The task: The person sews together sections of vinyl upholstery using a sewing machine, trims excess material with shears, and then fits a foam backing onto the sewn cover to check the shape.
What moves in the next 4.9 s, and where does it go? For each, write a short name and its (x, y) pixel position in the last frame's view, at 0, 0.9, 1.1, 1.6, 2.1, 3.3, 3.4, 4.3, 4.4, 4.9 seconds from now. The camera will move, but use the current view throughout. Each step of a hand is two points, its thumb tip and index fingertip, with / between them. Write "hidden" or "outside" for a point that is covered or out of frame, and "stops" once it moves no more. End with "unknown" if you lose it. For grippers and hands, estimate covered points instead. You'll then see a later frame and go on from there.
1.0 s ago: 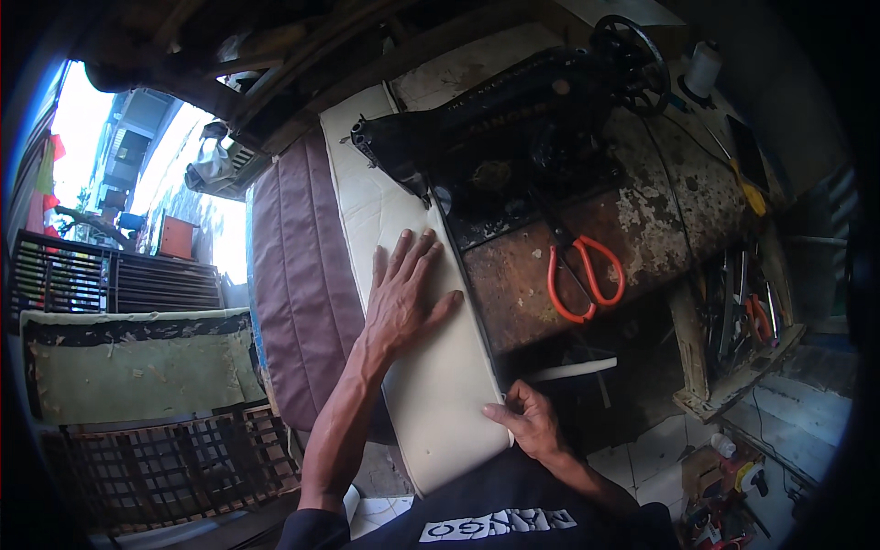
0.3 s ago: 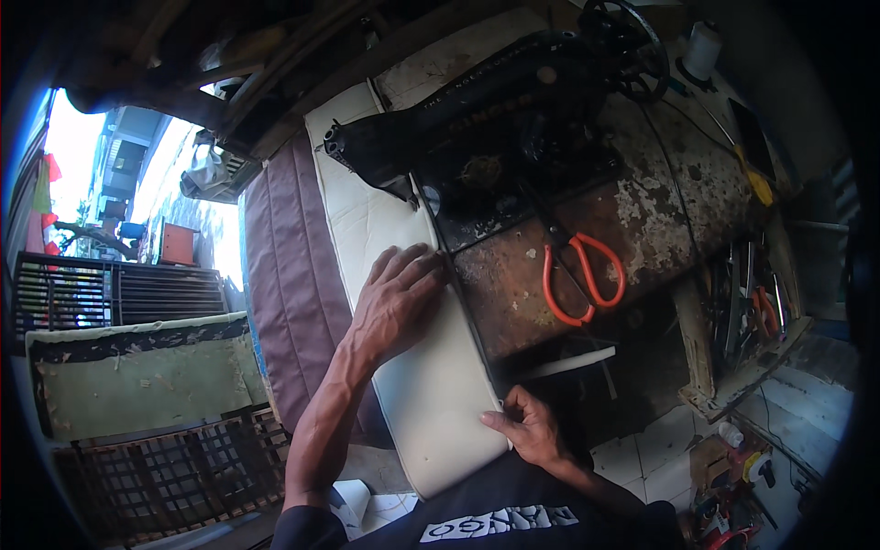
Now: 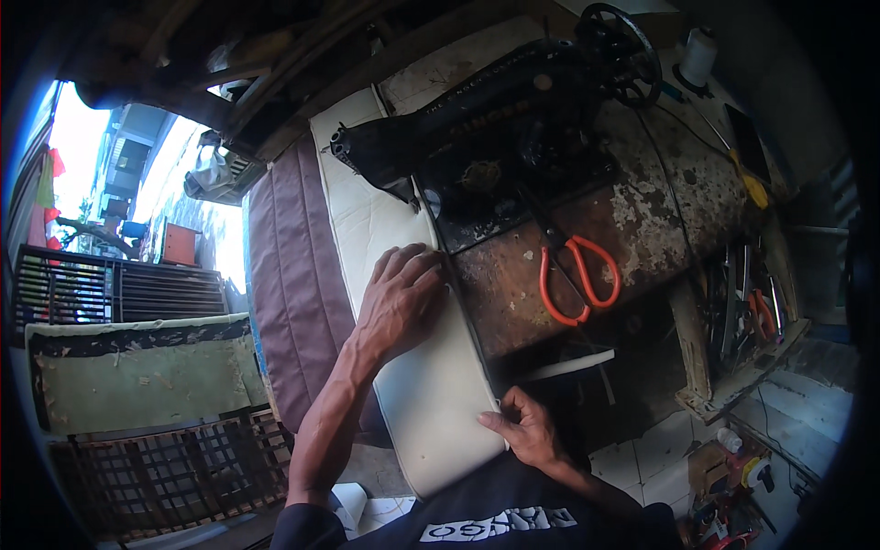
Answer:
cream and maroon vinyl seat cover: (363, 294) (369, 295) (360, 296) (358, 290) (353, 281) (358, 246) (356, 240) (350, 228) (352, 232) (360, 253)
left hand: (429, 291)/(442, 264) (371, 282)/(374, 244) (403, 282)/(409, 248) (450, 309)/(431, 257) (456, 307)/(438, 255) (442, 265)/(414, 223) (439, 261)/(412, 217) (431, 233)/(404, 184) (434, 230)/(405, 186) (319, 285)/(300, 271)
right hand: (477, 417)/(507, 420) (478, 413)/(499, 412) (478, 412)/(501, 412) (485, 357)/(499, 346) (416, 152)/(421, 153) (395, 139)/(407, 133) (396, 136)/(406, 131) (387, 111)/(396, 113) (386, 112)/(397, 110) (448, 150)/(453, 143)

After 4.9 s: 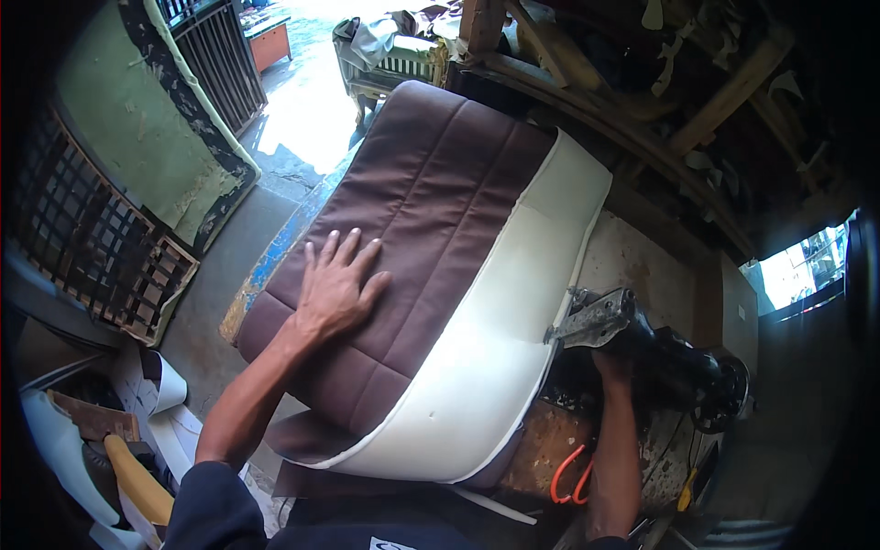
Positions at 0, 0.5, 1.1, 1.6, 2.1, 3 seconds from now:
cream and maroon vinyl seat cover: (447, 296) (440, 303) (442, 317) (448, 317) (442, 321) (439, 317)
left hand: (388, 277)/(378, 240) (361, 257)/(360, 222) unknown
right hand: (580, 308)/(582, 302) (446, 466)/(444, 474) (446, 476)/(462, 471) (443, 476)/(458, 473) (512, 429)/(512, 430) (506, 411)/(502, 411)

